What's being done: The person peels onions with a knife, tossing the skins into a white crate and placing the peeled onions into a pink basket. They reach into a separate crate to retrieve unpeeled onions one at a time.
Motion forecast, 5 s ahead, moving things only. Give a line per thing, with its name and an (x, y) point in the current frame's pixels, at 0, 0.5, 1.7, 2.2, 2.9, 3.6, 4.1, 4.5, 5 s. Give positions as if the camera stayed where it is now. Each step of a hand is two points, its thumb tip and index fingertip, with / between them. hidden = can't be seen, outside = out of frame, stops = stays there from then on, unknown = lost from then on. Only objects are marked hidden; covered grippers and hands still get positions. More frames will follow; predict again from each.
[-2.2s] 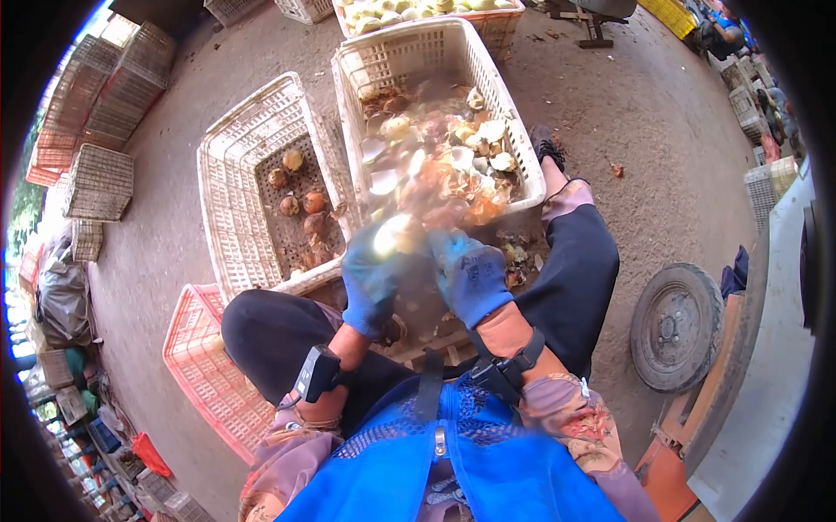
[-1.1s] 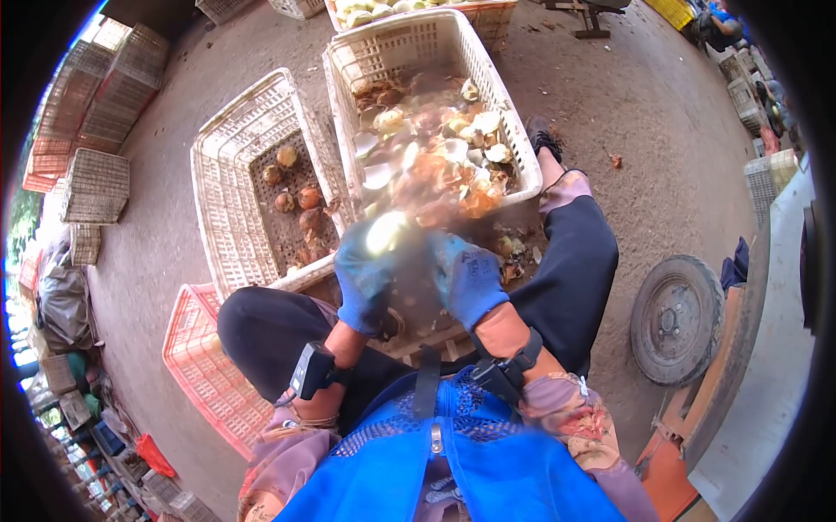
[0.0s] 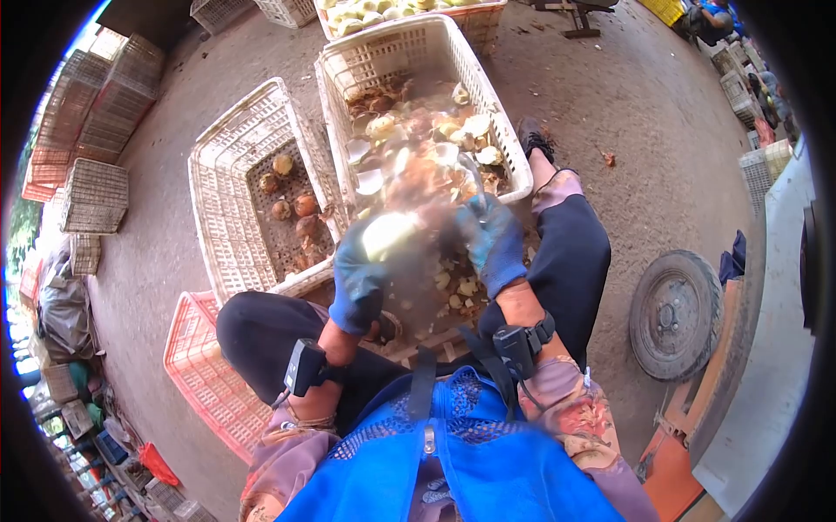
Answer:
pale peeled onion: (388, 235) (380, 229) (404, 233) (406, 240) (402, 236) (406, 240) (408, 237) (421, 239) (395, 224)
small paring knife: (473, 183) hidden hidden (476, 178) (478, 183) (461, 195) (448, 204) (456, 194) (460, 191)
left hand: (399, 258)/(385, 219) (393, 244)/(382, 222) (418, 251)/(402, 222) (421, 260)/(398, 222) (407, 258)/(389, 215) (415, 263)/(396, 225) (421, 264)/(394, 222) (427, 265)/(413, 220) (396, 243)/(394, 214)
right hand: (455, 211)/(460, 199) (432, 246)/(431, 231) (437, 226)/(438, 219) (471, 185)/(474, 185) (469, 200)/(463, 201) (457, 248)/(440, 224) (447, 218)/(436, 215) (440, 219)/(434, 218) (450, 210)/(449, 190)

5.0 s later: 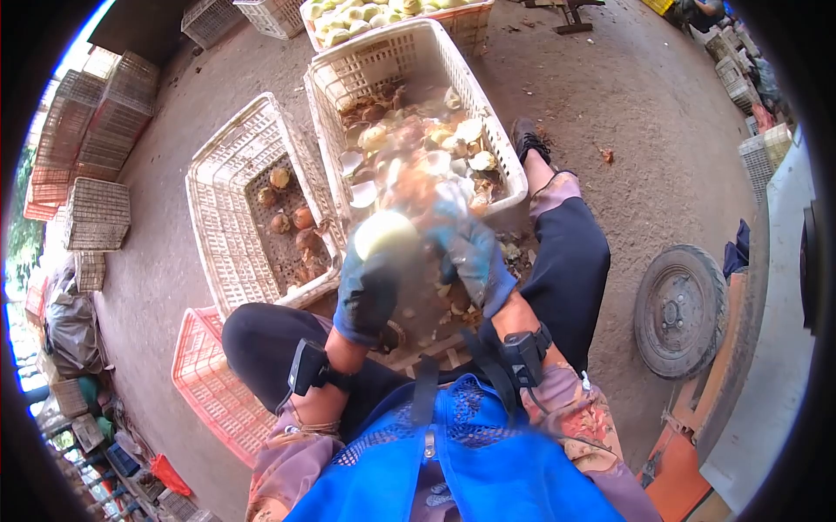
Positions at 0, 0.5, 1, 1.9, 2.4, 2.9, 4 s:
pale peeled onion: (387, 239) (390, 241) (371, 230) (353, 241) (354, 241) (355, 239) (345, 251)
small paring knife: (451, 202) (431, 215) hidden hidden hidden hidden hidden
left hand: (388, 258)/(386, 229) (366, 235)/(388, 225) (384, 247)/(365, 227) (362, 258)/(344, 242) (354, 263)/(343, 244) (357, 261)/(346, 247) (356, 269)/(340, 240)
right hand: (441, 222)/(440, 201) (416, 246)/(413, 220) (436, 246)/(434, 226) (375, 264)/(381, 262) (377, 268)/(381, 265) (381, 260)/(385, 254) (359, 252)/(345, 231)

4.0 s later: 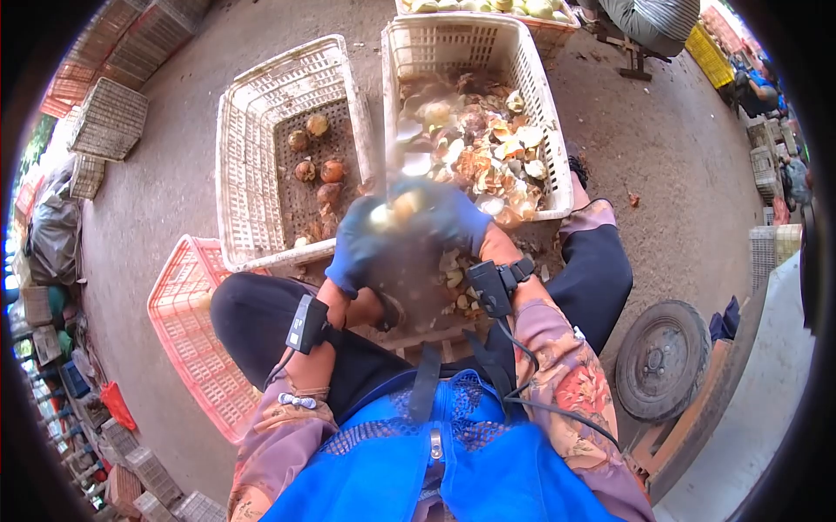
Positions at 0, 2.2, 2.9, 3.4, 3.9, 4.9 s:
pale peeled onion: (389, 214) (339, 289) (364, 277) (364, 269) (376, 280) (399, 268)
small paring knife: hidden (520, 235) (487, 203) (444, 187) hidden hidden
cut onion chunk with brown patch: (409, 204) (475, 250) (441, 222) (415, 200) stops
left hand: (396, 236)/(387, 202) (311, 283)/(330, 242) (362, 275)/(371, 251) (344, 264)/(366, 245) (347, 248)/(391, 255) (398, 267)/(400, 257)
right hand: (404, 219)/(394, 194) (506, 247)/(475, 239) (462, 212)/(458, 206) (422, 198)/(432, 177) (399, 274)/(393, 243) (423, 293)/(427, 281)

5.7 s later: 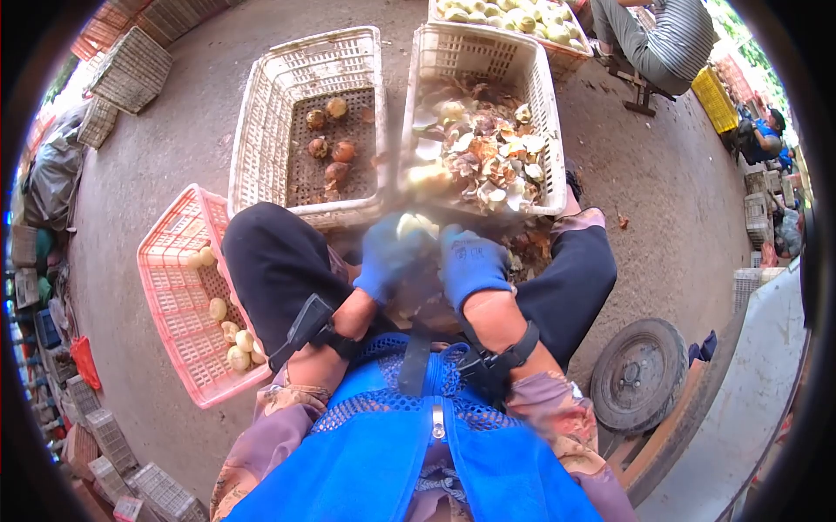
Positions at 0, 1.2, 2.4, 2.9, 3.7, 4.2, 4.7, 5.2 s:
pale peeled onion: (415, 230) (415, 194) (460, 211) (461, 198) (434, 223) (445, 249) (417, 224) (414, 235)
small paring knife: hidden hidden hidden (495, 192) (463, 243) (473, 248) (516, 207) hidden
cut onion chunk with brown patch: (427, 176) (425, 179) (451, 193) (476, 178) stops
left hand: (423, 230)/(422, 225) (429, 202)/(435, 186) (462, 198)/(456, 177) (456, 193)/(466, 171) (432, 252)/(442, 230) (438, 240)/(452, 236) (414, 219)/(425, 209) (402, 230)/(415, 232)
right hand: (450, 259)/(455, 244) (428, 186)/(436, 169) (465, 196)/(467, 186) (483, 207)/(483, 184) (473, 253)/(474, 235) (490, 232)/(483, 215) (518, 216)/(513, 205) (486, 223)/(484, 206)

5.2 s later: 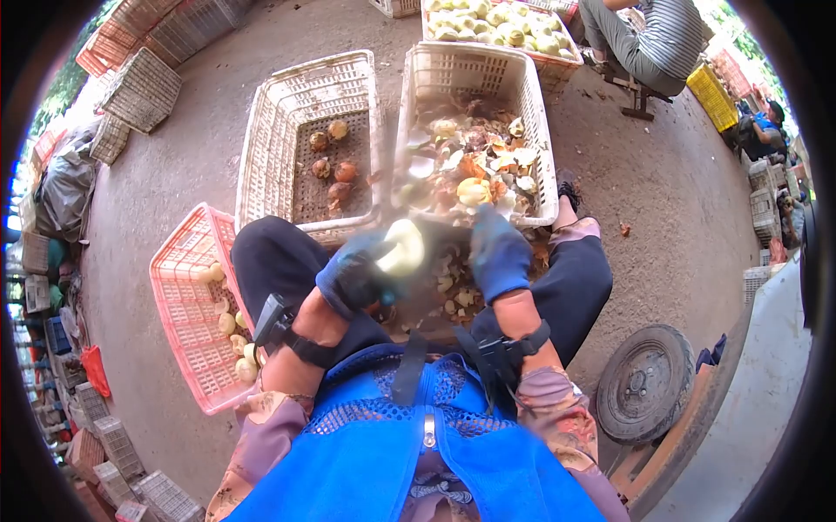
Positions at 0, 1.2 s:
left hand: (389, 243)/(402, 246) (294, 202)/(290, 184)
right hand: (473, 235)/(471, 218) (471, 208)/(455, 200)

